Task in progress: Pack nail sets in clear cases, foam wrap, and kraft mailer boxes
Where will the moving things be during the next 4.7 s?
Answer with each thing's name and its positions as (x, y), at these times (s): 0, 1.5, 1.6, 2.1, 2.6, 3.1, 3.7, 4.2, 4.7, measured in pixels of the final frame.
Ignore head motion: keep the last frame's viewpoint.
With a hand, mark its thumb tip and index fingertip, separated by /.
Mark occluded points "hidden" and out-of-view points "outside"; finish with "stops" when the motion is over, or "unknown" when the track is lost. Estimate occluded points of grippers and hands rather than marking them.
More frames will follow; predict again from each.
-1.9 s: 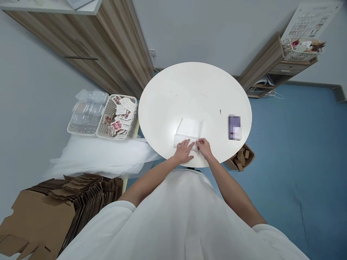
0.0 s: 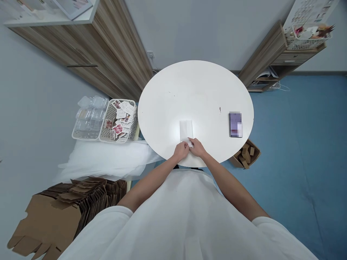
white foam-wrapped nail case: (187, 140) (187, 146) (187, 144) (187, 141) (187, 140) (186, 141) (153, 125) (146, 118) (145, 118)
left hand: (187, 147)/(189, 147) (183, 147)/(186, 149) (181, 146)/(184, 146) (183, 145)/(183, 142) (184, 142)/(181, 141) (181, 148)/(178, 140) (151, 131)/(149, 126) (144, 126)/(142, 120) (143, 127)/(139, 121)
right hand: (190, 147)/(188, 139) (192, 156)/(189, 154) (191, 152)/(190, 152) (192, 143)/(194, 137) (192, 155)/(190, 144) (189, 151)/(189, 141) (154, 132)/(158, 125) (145, 126)/(150, 118) (152, 127)/(158, 119)

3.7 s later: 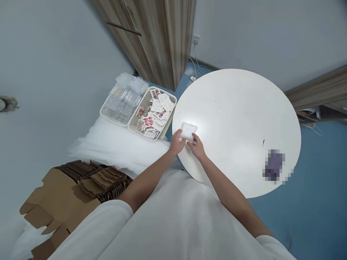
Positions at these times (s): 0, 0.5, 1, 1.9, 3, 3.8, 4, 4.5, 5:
white foam-wrapped nail case: (188, 131) (183, 121) stops
kraft mailer box: (56, 204) (56, 204) (56, 204) (56, 204) (79, 198) (99, 191) (107, 186) (163, 169) (223, 161)
left hand: (185, 139)/(183, 130) (178, 130)/(177, 121) (178, 131)/(176, 122) (163, 188)/(160, 177) (80, 250)/(69, 233) (90, 256)/(101, 240) (96, 249)/(105, 235) (120, 215)/(98, 196) (198, 172)/(197, 172)
right hand: (189, 142)/(193, 133) (182, 132)/(187, 122) (190, 137)/(196, 128) (192, 168)/(190, 163) (84, 200)/(88, 195) (87, 201)/(96, 178) (112, 185)/(114, 177) (180, 177)/(182, 167) (252, 173)/(247, 162)

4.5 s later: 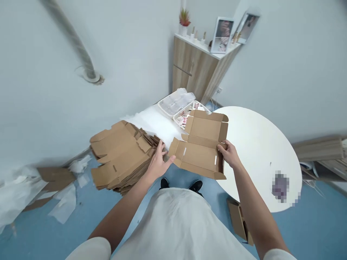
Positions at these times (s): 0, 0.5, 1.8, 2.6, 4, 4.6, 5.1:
kraft mailer box: (202, 144) (238, 162) (233, 159) (231, 159) (229, 156) stops
left hand: (174, 157)/(161, 141) (223, 159)/(221, 160) (227, 169)/(233, 164) (229, 171)/(236, 156) (220, 152)/(220, 151) (225, 155)/(221, 152) (221, 154)/(219, 153)
right hand: (219, 146)/(218, 144) (266, 167)/(261, 162) (256, 163)/(254, 162) (232, 177)/(243, 161) (232, 174)/(240, 158) (230, 173)/(238, 157) (228, 175)/(236, 158)

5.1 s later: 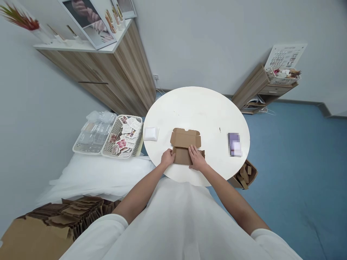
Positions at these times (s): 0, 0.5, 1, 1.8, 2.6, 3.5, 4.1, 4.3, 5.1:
kraft mailer box: (185, 147) (184, 148) (185, 147) (189, 147) (193, 148) (198, 143) (199, 140) stops
left hand: (174, 155)/(173, 154) (173, 156)/(172, 152) (180, 168)/(177, 145) (184, 166)/(181, 146) (185, 164)/(179, 152) (190, 159)/(187, 150) (187, 162)/(180, 154) (177, 160)/(173, 154) (150, 140)/(146, 134)
right hand: (190, 168)/(189, 148) (190, 168)/(187, 148) (191, 168)/(188, 147) (203, 157)/(203, 153) (202, 159)/(204, 159) (207, 158)/(208, 153) (211, 161)/(216, 155) (203, 161)/(208, 154) (153, 139)/(158, 134)

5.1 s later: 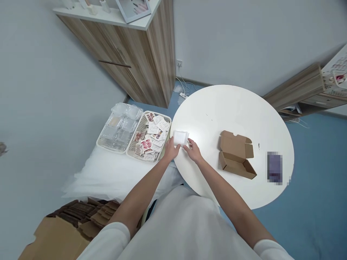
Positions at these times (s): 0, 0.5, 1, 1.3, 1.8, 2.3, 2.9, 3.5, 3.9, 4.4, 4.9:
white foam-wrapped nail case: (181, 138) (184, 137) (184, 141) (189, 144) (222, 155) (269, 174) (258, 191) (269, 203) stops
kraft mailer box: (236, 156) (236, 156) (236, 156) (236, 156) (236, 156) (235, 156) (228, 158) (228, 160) (228, 160) (229, 159) (227, 164)
left hand: (179, 145)/(174, 137) (181, 142)/(179, 137) (180, 141)/(176, 137) (184, 146)/(183, 141) (206, 151)/(204, 145) (228, 170)/(226, 162) (216, 177)/(216, 178) (221, 178)/(219, 174) (216, 162)/(212, 153) (216, 157)/(219, 153) (215, 156)/(218, 156)
right hand: (184, 147)/(188, 140) (186, 144)/(188, 141) (189, 142)/(192, 142) (194, 143)/(192, 141) (219, 151)/(218, 145) (250, 165)/(250, 156) (236, 174)/(237, 167) (239, 175)/(237, 171) (257, 158)/(251, 154) (253, 169)/(247, 157) (254, 178)/(247, 165)

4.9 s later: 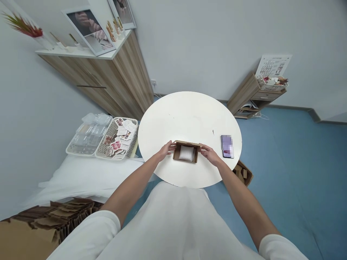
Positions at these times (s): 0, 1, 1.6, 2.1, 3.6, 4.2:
kraft mailer box: (186, 149) (185, 154) (184, 155) (187, 153) (185, 155) (186, 158)
left hand: (171, 142)/(177, 144) (176, 157)/(171, 151) (173, 166)/(174, 153) (177, 155)/(176, 147) (174, 153)/(175, 150) (175, 156)/(176, 151)
right hand: (203, 153)/(199, 145) (196, 158)/(198, 158) (192, 170)/(196, 159) (201, 154)/(198, 153) (198, 155)/(197, 153) (199, 159)/(198, 154)

